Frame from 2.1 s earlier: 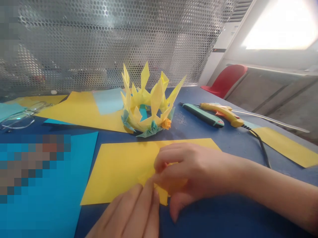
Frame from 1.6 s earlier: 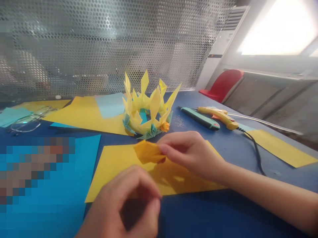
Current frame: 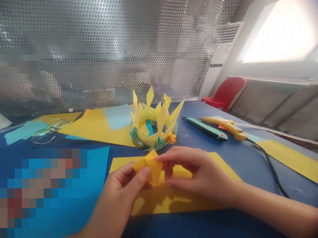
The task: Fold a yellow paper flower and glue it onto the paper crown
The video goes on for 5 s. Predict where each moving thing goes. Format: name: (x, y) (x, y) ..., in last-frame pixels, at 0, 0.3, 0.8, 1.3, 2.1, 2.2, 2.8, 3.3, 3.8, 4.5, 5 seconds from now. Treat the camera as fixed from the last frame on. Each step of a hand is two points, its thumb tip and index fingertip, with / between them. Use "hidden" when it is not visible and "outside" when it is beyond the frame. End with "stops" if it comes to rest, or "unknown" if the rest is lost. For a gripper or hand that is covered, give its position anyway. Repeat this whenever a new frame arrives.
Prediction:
small folded yellow paper flower: (150, 167) (153, 176) (156, 187) (158, 196) (159, 196) (157, 195) (158, 189) (154, 184) (157, 189) (155, 194) (156, 196)
left hand: (151, 163)/(153, 164) (159, 170)/(165, 170) (159, 178)/(168, 180) (169, 194)/(165, 187) (164, 188)/(161, 197) (161, 183)/(160, 190) (162, 179)/(165, 189) (167, 190)/(161, 179) (156, 179)/(157, 189) (153, 189)/(163, 198) (159, 189)/(163, 194)
right hand: (162, 181)/(155, 162) (164, 176)/(169, 169) (170, 187)/(165, 170) (172, 195)/(168, 175) (167, 218)/(166, 181) (165, 223)/(164, 180) (167, 192)/(165, 175) (162, 203)/(160, 176) (163, 205)/(167, 191) (157, 205)/(164, 202) (157, 206)/(164, 203)

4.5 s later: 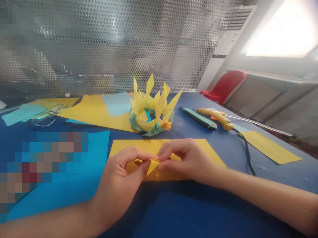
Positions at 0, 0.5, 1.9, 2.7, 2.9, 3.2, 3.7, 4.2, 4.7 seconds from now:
small folded yellow paper flower: (153, 163) (153, 164) (150, 158) (151, 157) (153, 159) (152, 159) (149, 158) (149, 158) (148, 154)
left hand: (151, 159)/(159, 165) (156, 160)/(159, 163) (158, 152)/(155, 148) (153, 152)/(145, 154) (155, 155)/(148, 155) (159, 157)/(151, 153) (153, 160)/(150, 162) (151, 160)/(149, 157) (158, 155)/(152, 148)
right hand: (155, 168)/(159, 169) (154, 170)/(159, 169) (151, 165)/(151, 148) (156, 154)/(157, 138) (158, 159)/(160, 139) (158, 159)/(161, 140) (154, 163)/(155, 149) (151, 171)/(153, 162) (159, 165)/(155, 166)

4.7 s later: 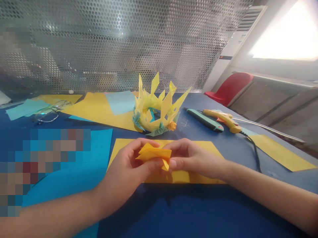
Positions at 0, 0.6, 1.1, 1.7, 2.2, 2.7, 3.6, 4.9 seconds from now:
small folded yellow paper flower: (155, 155) (152, 158) (153, 160) (153, 153) (153, 152) (156, 148) (158, 153) (155, 147)
left hand: (165, 156)/(158, 149) (158, 163)/(156, 150) (159, 167)/(158, 159) (166, 152)/(162, 148) (168, 152)/(162, 155) (162, 145)/(167, 145) (167, 151)/(167, 152) (157, 144)/(156, 144)
right hand: (167, 167)/(161, 168) (164, 172)/(153, 168) (161, 173)/(158, 173) (156, 161)/(165, 165) (155, 159)/(163, 160) (157, 154)/(168, 159) (154, 161)/(168, 162) (161, 150)/(162, 158)

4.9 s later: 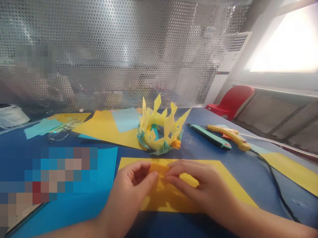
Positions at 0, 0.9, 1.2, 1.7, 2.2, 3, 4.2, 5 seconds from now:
small folded yellow paper flower: (159, 171) (158, 175) (158, 179) (160, 172) (159, 173) (157, 171) (159, 174) (156, 170)
left hand: (161, 168)/(160, 168) (164, 175)/(159, 174) (165, 180)/(160, 172) (162, 168)/(156, 165) (155, 162)/(157, 168) (155, 164)/(156, 163) (163, 173)/(160, 168) (160, 168)/(157, 164)
right hand: (166, 175)/(167, 184) (165, 179)/(167, 169) (168, 177)/(164, 167) (164, 179)/(171, 176) (171, 175)/(165, 177) (167, 183)/(159, 186) (160, 189)/(171, 175) (168, 173)/(166, 169)

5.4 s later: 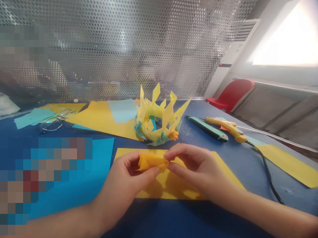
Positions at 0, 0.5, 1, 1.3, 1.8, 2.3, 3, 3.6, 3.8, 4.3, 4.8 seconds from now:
small folded yellow paper flower: (153, 162) (153, 163) (155, 161) (156, 165) (158, 166) (158, 165) (158, 163) (160, 164) (161, 165) (163, 171) (160, 170)
left hand: (165, 165)/(162, 160) (164, 167)/(161, 162) (167, 168)/(164, 164) (172, 169)/(167, 164) (171, 169)/(167, 172) (172, 168)/(172, 166) (170, 172)/(171, 173) (167, 166)/(164, 179) (165, 167)/(164, 181) (169, 170)/(167, 179) (160, 159)/(160, 177)
right hand: (166, 163)/(166, 161) (165, 165)/(165, 157) (163, 163)/(164, 157) (160, 173)/(160, 161) (161, 167)/(164, 161) (165, 164)/(166, 167) (169, 165)/(163, 174) (168, 164)/(168, 161) (163, 167)/(165, 164) (166, 170)/(173, 177) (159, 171)/(169, 171)

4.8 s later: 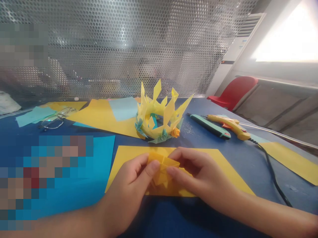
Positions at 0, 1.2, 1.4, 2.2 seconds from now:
small folded yellow paper flower: (162, 167) (162, 168) (164, 162) (166, 172)
left hand: (162, 156)/(161, 174) (163, 157)/(157, 165) (159, 155)/(160, 162) (163, 173)/(157, 181)
right hand: (161, 168)/(171, 168) (165, 176)/(166, 177) (167, 165)/(166, 166) (171, 174)/(174, 177)

